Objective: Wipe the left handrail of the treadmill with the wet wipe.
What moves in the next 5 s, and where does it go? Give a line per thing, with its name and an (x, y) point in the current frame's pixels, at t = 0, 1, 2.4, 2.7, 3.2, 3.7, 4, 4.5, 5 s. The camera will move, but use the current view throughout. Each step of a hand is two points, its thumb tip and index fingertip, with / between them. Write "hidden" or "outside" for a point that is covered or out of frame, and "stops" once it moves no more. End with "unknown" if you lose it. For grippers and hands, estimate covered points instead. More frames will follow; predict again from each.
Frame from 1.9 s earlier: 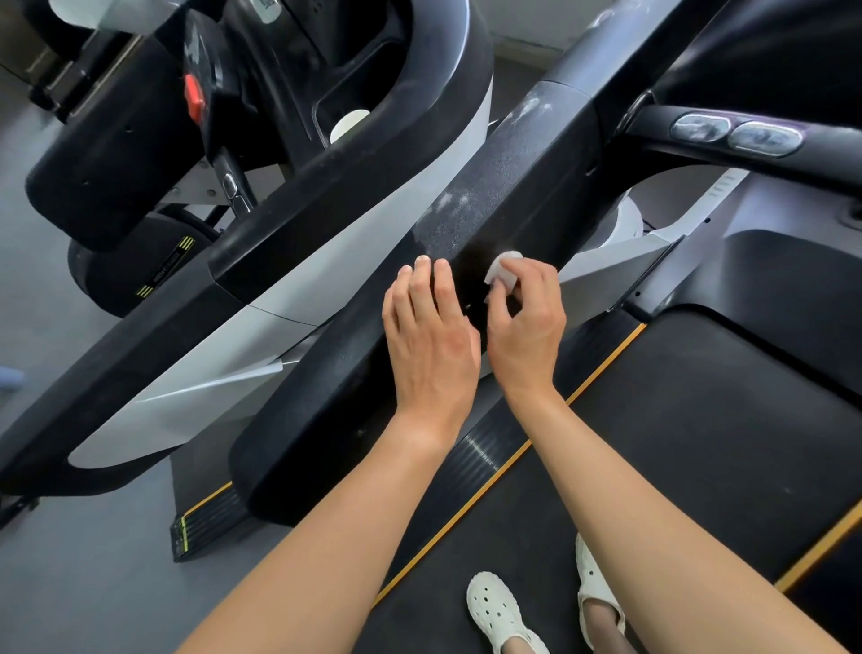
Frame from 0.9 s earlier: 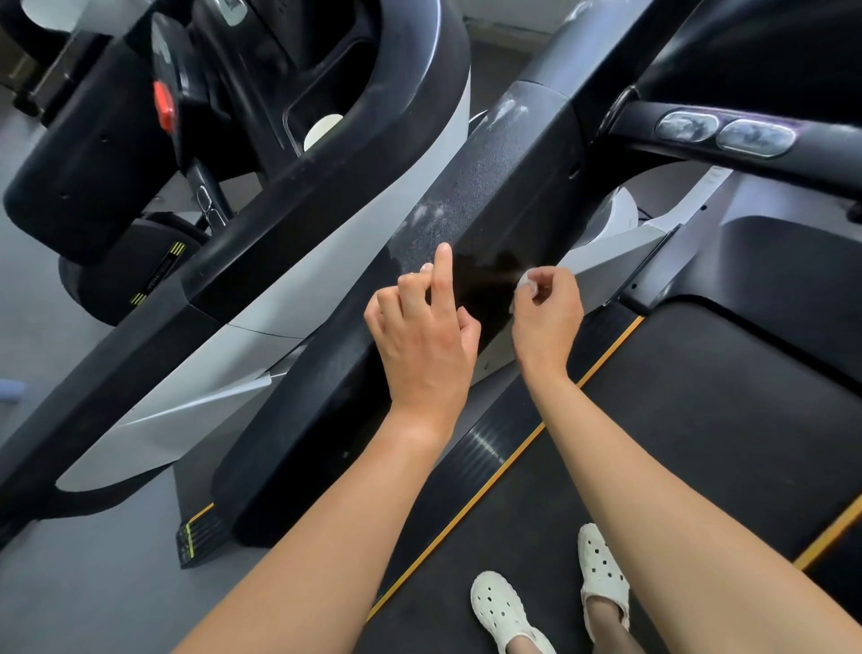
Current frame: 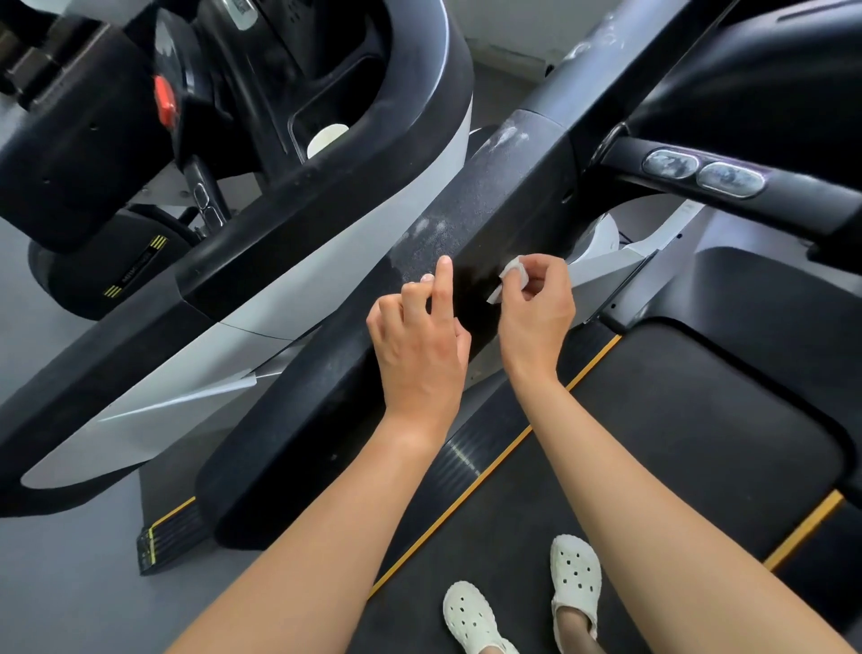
white wet wipe: (509, 276) (414, 258) (411, 228) (416, 218) (423, 200) (430, 182) (416, 199) (412, 200) (417, 213)
left hand: (445, 321)/(432, 263) (397, 318)/(361, 276) (367, 302)/(357, 286) (367, 303)/(345, 278) (361, 299)/(347, 279) (376, 268)/(370, 249) (380, 259)/(368, 253) (384, 251)/(368, 247) (388, 248)/(370, 252)
right hand: (520, 271)/(518, 266) (430, 283)/(413, 271) (438, 224)/(403, 225) (400, 262)/(378, 264) (432, 227)/(411, 233) (466, 212)/(424, 211) (457, 238)/(411, 223) (452, 220)/(413, 216) (447, 207)/(421, 211)

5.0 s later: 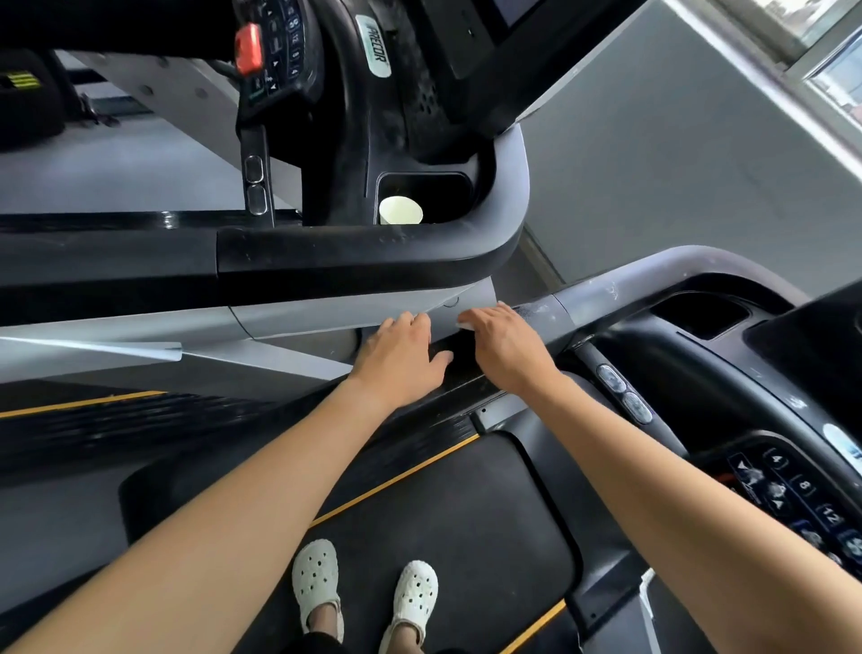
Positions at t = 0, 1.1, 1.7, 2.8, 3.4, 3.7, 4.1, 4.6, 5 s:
white wet wipe: (466, 324) hidden (510, 305) (549, 320) (519, 346) (533, 379) (535, 351) (516, 380) (530, 366)
left hand: (450, 347)/(426, 336) (484, 345)/(468, 324) (483, 346)/(466, 327) (501, 368)/(490, 330) (498, 372)/(494, 329) (490, 399)/(492, 353) (490, 394)/(501, 350) (485, 393)/(500, 351) (495, 397)/(502, 350)
right hand: (494, 336)/(467, 321) (502, 316)/(506, 322) (510, 325)/(508, 316) (540, 354)/(534, 333) (515, 375)/(512, 354) (533, 379)/(534, 382) (531, 362)/(531, 356) (517, 384)/(515, 383) (532, 374)/(531, 372)

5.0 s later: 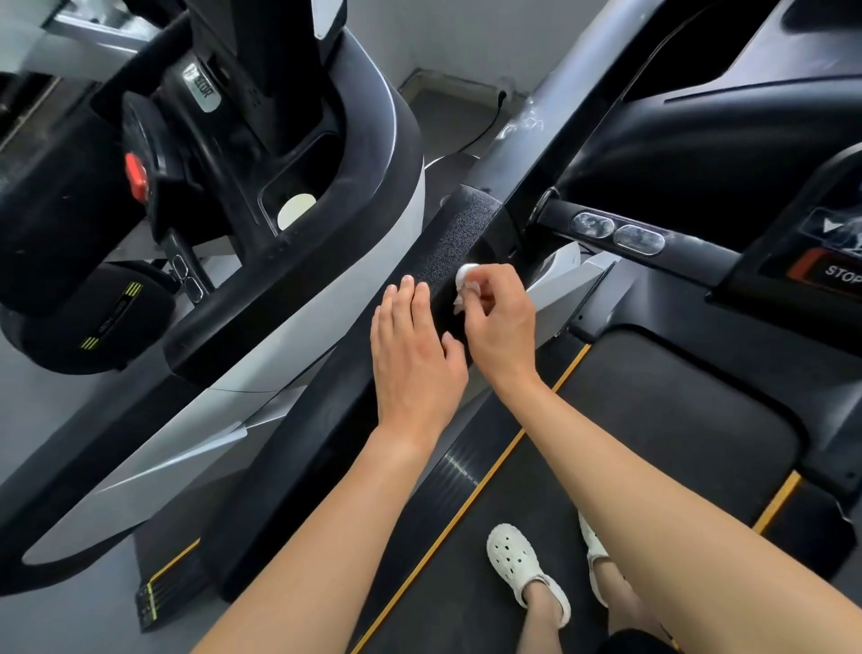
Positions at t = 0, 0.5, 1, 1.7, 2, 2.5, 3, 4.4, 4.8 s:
white wet wipe: (465, 281) (489, 242) (497, 243) (514, 304) (518, 280) (518, 292) (516, 259) (499, 330) (503, 311)
left hand: (442, 336)/(417, 286) (462, 318)/(443, 263) (466, 320)/(448, 260) (481, 310)/(464, 247) (483, 305)/(464, 243) (480, 305)/(464, 244) (480, 308)/(464, 243) (452, 315)/(449, 256) (450, 309)/(449, 257)
right hand: (474, 287)/(468, 286) (499, 244)/(492, 245) (508, 244)/(499, 238) (525, 294)/(522, 285) (532, 272)/(525, 268) (531, 284)/(526, 279) (520, 269)/(508, 257) (509, 321)/(508, 318) (515, 307)/(511, 301)

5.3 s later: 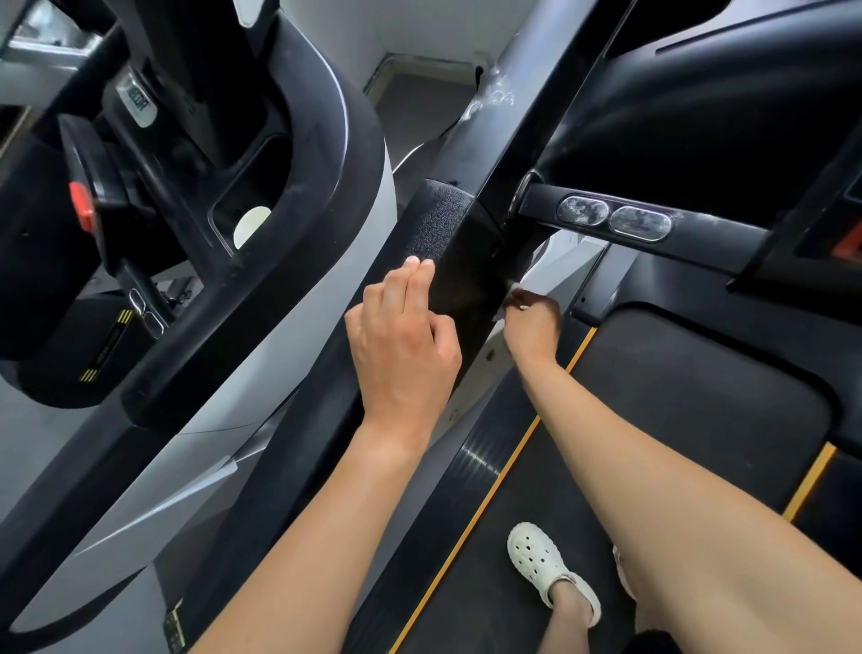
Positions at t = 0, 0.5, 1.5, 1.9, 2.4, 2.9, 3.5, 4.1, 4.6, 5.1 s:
white wet wipe: (502, 309) (503, 290) (444, 148) (445, 134) (405, 174) (402, 170) (434, 116) (457, 96) (466, 113) (482, 125)
left hand: (429, 314)/(425, 267) (426, 298)/(423, 275) (411, 254)/(418, 239) (434, 225)/(399, 198) (429, 223)/(397, 198) (432, 225)/(402, 196) (435, 223)/(402, 197) (443, 217)/(405, 209) (448, 217)/(406, 207) (448, 206)/(409, 189)
right hand: (515, 297)/(509, 293) (521, 273)/(511, 269) (491, 165)/(449, 174) (495, 174)/(449, 167) (440, 218)/(419, 207) (433, 195)/(418, 201) (485, 147)/(441, 149) (494, 140)/(465, 142) (502, 142)/(470, 156) (506, 147)/(483, 153)

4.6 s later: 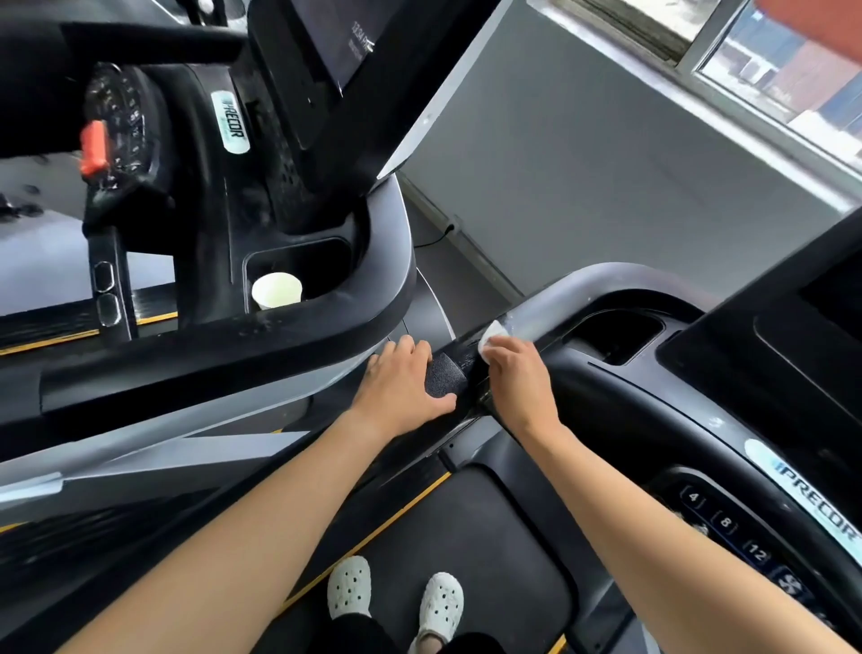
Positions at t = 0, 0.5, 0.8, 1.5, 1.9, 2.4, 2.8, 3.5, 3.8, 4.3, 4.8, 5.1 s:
white wet wipe: (492, 337) (495, 348) (501, 351) (495, 379) (513, 373) (493, 392) (501, 384) (487, 397) (491, 396) (485, 403) (493, 394) (512, 345)
left hand: (455, 396)/(426, 366) (458, 389)/(433, 355) (469, 388)/(451, 346) (472, 390)/(450, 350) (473, 389)/(451, 350) (474, 390)/(452, 349) (473, 391)/(451, 350) (474, 390)/(450, 351) (473, 391)/(450, 351) (470, 390)/(449, 351) (474, 390)/(449, 354) (484, 379)/(454, 346)
right hand: (503, 368)/(481, 361) (503, 370)/(488, 362) (506, 373)/(490, 361) (498, 387)/(489, 383) (516, 374)/(508, 372) (499, 399)/(491, 395) (508, 389)/(503, 389) (492, 398)/(493, 397) (498, 397)/(495, 394) (486, 400)/(488, 403) (499, 390)/(493, 386) (515, 353)/(506, 354)

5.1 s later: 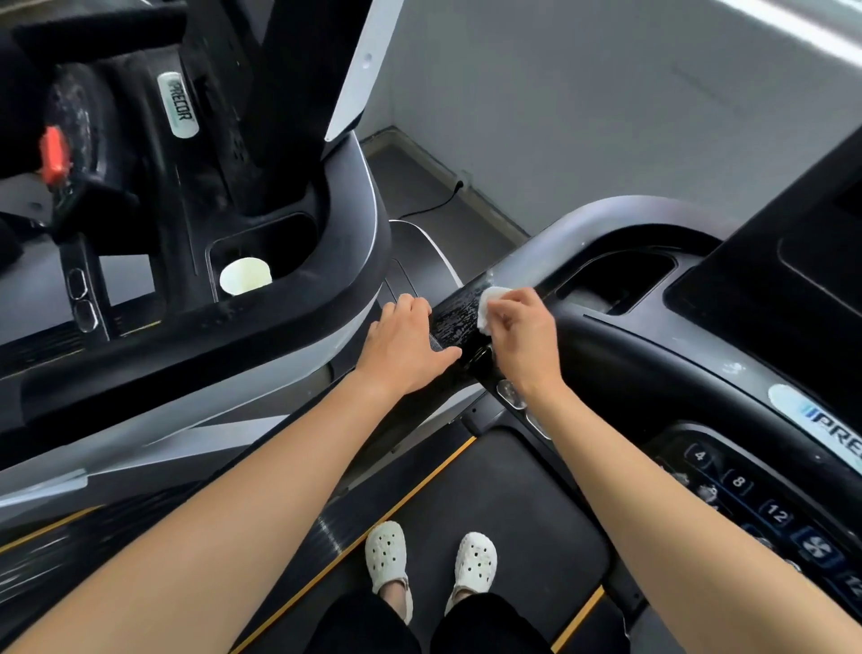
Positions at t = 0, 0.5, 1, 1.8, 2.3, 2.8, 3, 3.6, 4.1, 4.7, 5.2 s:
white wet wipe: (490, 306) (483, 286) (485, 271) (480, 273) (452, 289) (447, 304) (469, 278) (461, 273) (461, 273) (494, 260) (528, 273)
right hand: (494, 315)/(485, 317) (501, 316)/(483, 311) (509, 296)/(482, 286) (492, 296)/(481, 294) (481, 314)/(455, 309) (482, 323)/(450, 322) (499, 302)/(477, 296) (479, 272)/(478, 285) (471, 277)/(468, 283) (523, 296)/(491, 276) (540, 306)/(522, 285)

